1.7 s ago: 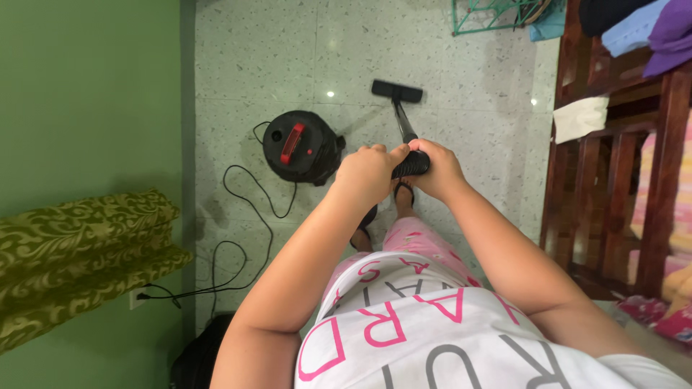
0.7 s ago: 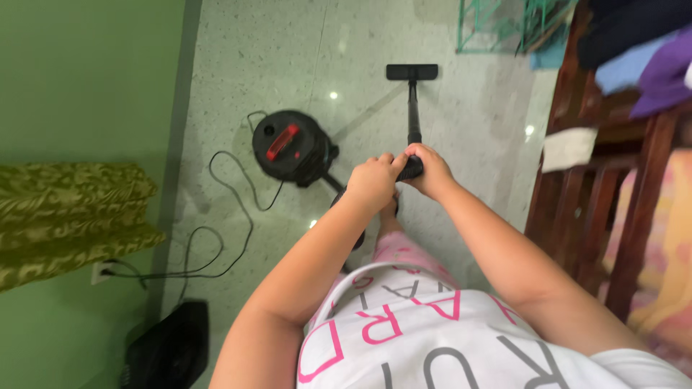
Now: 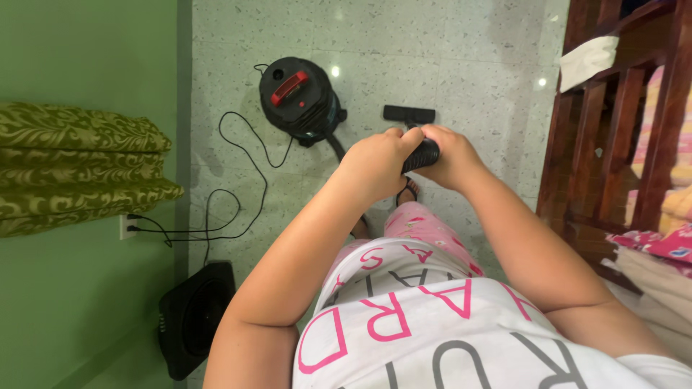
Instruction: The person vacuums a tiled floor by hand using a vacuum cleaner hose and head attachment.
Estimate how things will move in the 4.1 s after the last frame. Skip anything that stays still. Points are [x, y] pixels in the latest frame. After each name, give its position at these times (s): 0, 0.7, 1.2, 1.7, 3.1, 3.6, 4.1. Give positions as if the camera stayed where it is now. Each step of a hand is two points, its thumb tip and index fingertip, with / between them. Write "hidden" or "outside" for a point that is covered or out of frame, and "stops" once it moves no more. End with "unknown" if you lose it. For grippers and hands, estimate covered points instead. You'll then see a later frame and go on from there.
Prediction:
black vacuum hose and wand with floor head: [411, 126] [442, 68] [399, 187] [392, 259] [388, 194] [373, 205] [352, 95]
left hand: [398, 181]/[416, 136] [424, 150]/[403, 135] [389, 265]/[368, 253] [385, 337]/[366, 313] [387, 254]/[385, 231] [385, 263]/[380, 239] [378, 162]/[370, 142]
right hand: [407, 165]/[418, 144] [434, 124]/[434, 107] [394, 232]/[391, 217] [397, 295]/[395, 280] [388, 226]/[387, 204] [382, 239]/[378, 220] [373, 144]/[367, 129]

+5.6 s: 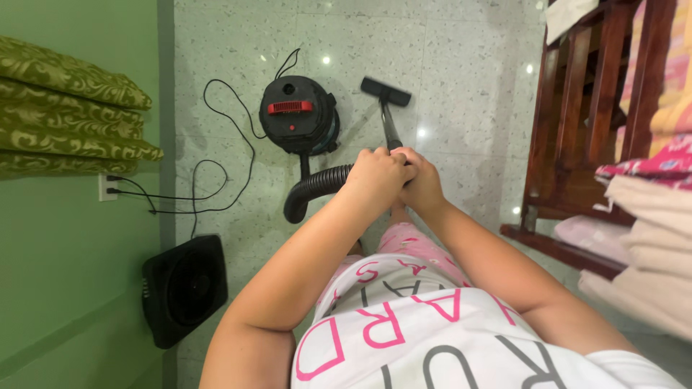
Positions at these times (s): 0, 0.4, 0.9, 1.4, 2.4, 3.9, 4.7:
black vacuum hose and wand with floor head: [390, 130] [430, 50] [434, 92] [416, 232] [510, 100] [539, 165] [532, 172]
left hand: [392, 189]/[408, 174] [411, 143]/[437, 94] [413, 166]/[426, 134] [393, 278]/[417, 258] [459, 191]/[458, 161] [520, 238]/[525, 203] [514, 228]/[524, 197]
right hand: [384, 178]/[391, 157] [427, 105]/[428, 89] [421, 142]/[423, 130] [403, 276]/[406, 243] [501, 150]/[502, 136] [524, 192]/[542, 186] [511, 205]/[518, 191]

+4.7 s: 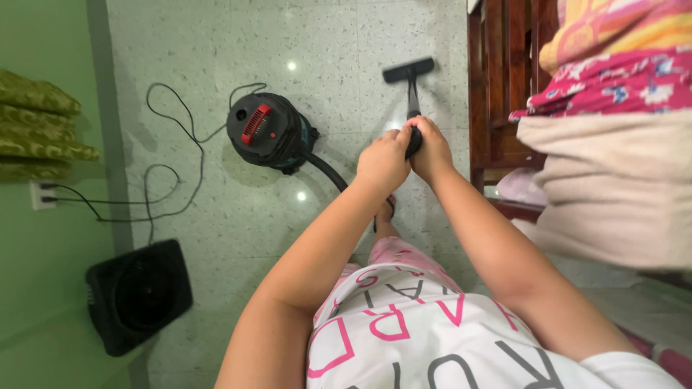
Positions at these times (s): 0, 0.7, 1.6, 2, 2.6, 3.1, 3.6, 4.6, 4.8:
black vacuum hose and wand with floor head: [413, 104] [415, 144] [462, 26] [395, 93] [342, 99] [352, 6] [349, 25] [375, 78] [395, 29]
left hand: [404, 162]/[407, 128] [404, 195]/[419, 180] [432, 90]/[446, 66] [379, 154]/[397, 125] [352, 156]/[371, 128] [360, 82]/[370, 52] [354, 99]/[363, 62] [366, 139]/[389, 123] [388, 93]/[408, 73]
right hand: [406, 143]/[408, 128] [403, 178]/[412, 166] [435, 89]/[441, 69] [384, 142]/[392, 119] [359, 148]/[364, 124] [369, 78]/[366, 56] [361, 74]/[360, 50] [372, 126]/[381, 105] [394, 80]/[403, 60]

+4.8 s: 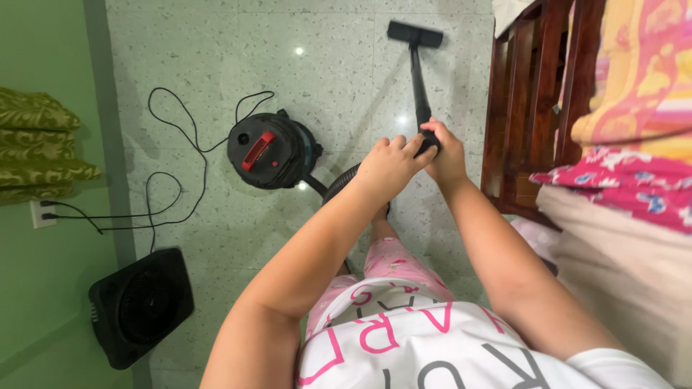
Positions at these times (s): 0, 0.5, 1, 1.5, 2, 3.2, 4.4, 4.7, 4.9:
black vacuum hose and wand with floor head: [421, 97] [437, 62] [379, 191] [319, 274] [334, 139] [295, 183] [243, 40] [230, 98] [217, 108]
left hand: [407, 167]/[431, 149] [409, 151]/[425, 112] [375, 265]/[383, 228] [341, 328]/[351, 296] [350, 206]/[357, 179] [314, 244]/[317, 196] [270, 107]/[256, 52] [253, 163]/[246, 111] [234, 180]/[226, 129]
right hand: [414, 145]/[426, 126] [425, 110]/[432, 94] [377, 225]/[381, 207] [348, 298]/[346, 270] [357, 191]/[353, 173] [328, 199]/[326, 176] [286, 78]/[273, 51] [274, 126]/[265, 102] [261, 141]/[249, 118]

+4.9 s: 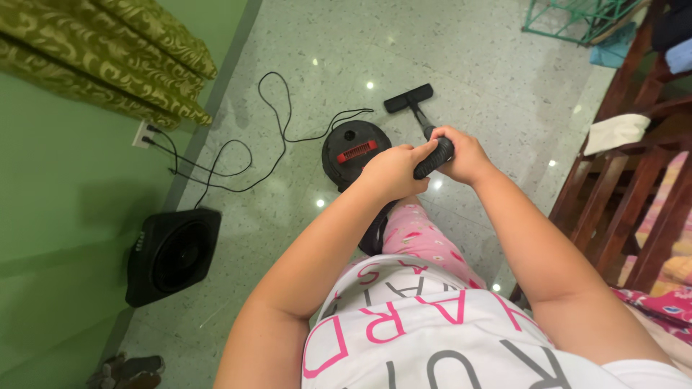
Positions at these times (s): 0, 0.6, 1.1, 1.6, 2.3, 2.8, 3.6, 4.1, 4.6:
black vacuum hose and wand with floor head: [425, 123] [391, 91] [376, 17] [390, 46] [409, 21] outside outside outside outside
left hand: [420, 185]/[436, 143] [397, 157]/[413, 115] [386, 94]/[390, 58] [399, 115]/[411, 70] [413, 76]/[432, 44] [402, 72]/[385, 62] [441, 20]/[414, 7] outside outside
right hand: [431, 161]/[434, 140] [406, 133]/[408, 112] [393, 78]/[385, 60] [411, 96]/[405, 68] [421, 68]/[425, 49] [424, 8]/outside outside outside outside

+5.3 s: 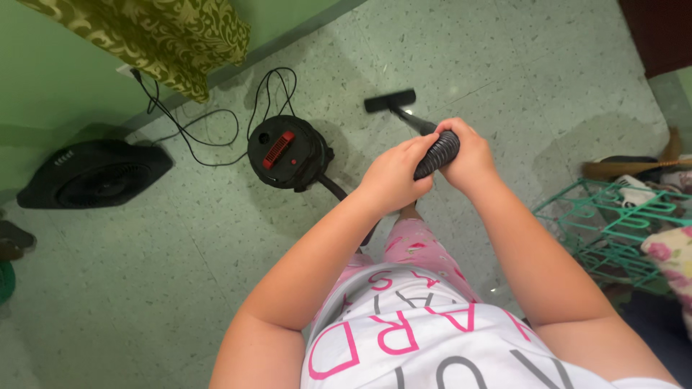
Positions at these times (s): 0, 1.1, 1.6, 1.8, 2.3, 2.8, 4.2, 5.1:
black vacuum hose and wand with floor head: [418, 123] [456, 41] [486, 118] [488, 81] outside [481, 71] [425, 24] [421, 201]
left hand: [427, 177]/[437, 133] [477, 106]/[483, 67] [504, 170]/[522, 126] [505, 139]/[520, 96] [500, 48]/[505, 11] [514, 133]/[514, 97] [452, 86]/[449, 49] [455, 250]/[454, 213]
right hand: [436, 150]/[440, 131] [476, 85]/[481, 66] [504, 142]/[515, 121] [505, 113]/[511, 95] [493, 28]/[497, 11] [500, 112]/[502, 94] [441, 67]/[443, 49] [440, 213]/[441, 191]

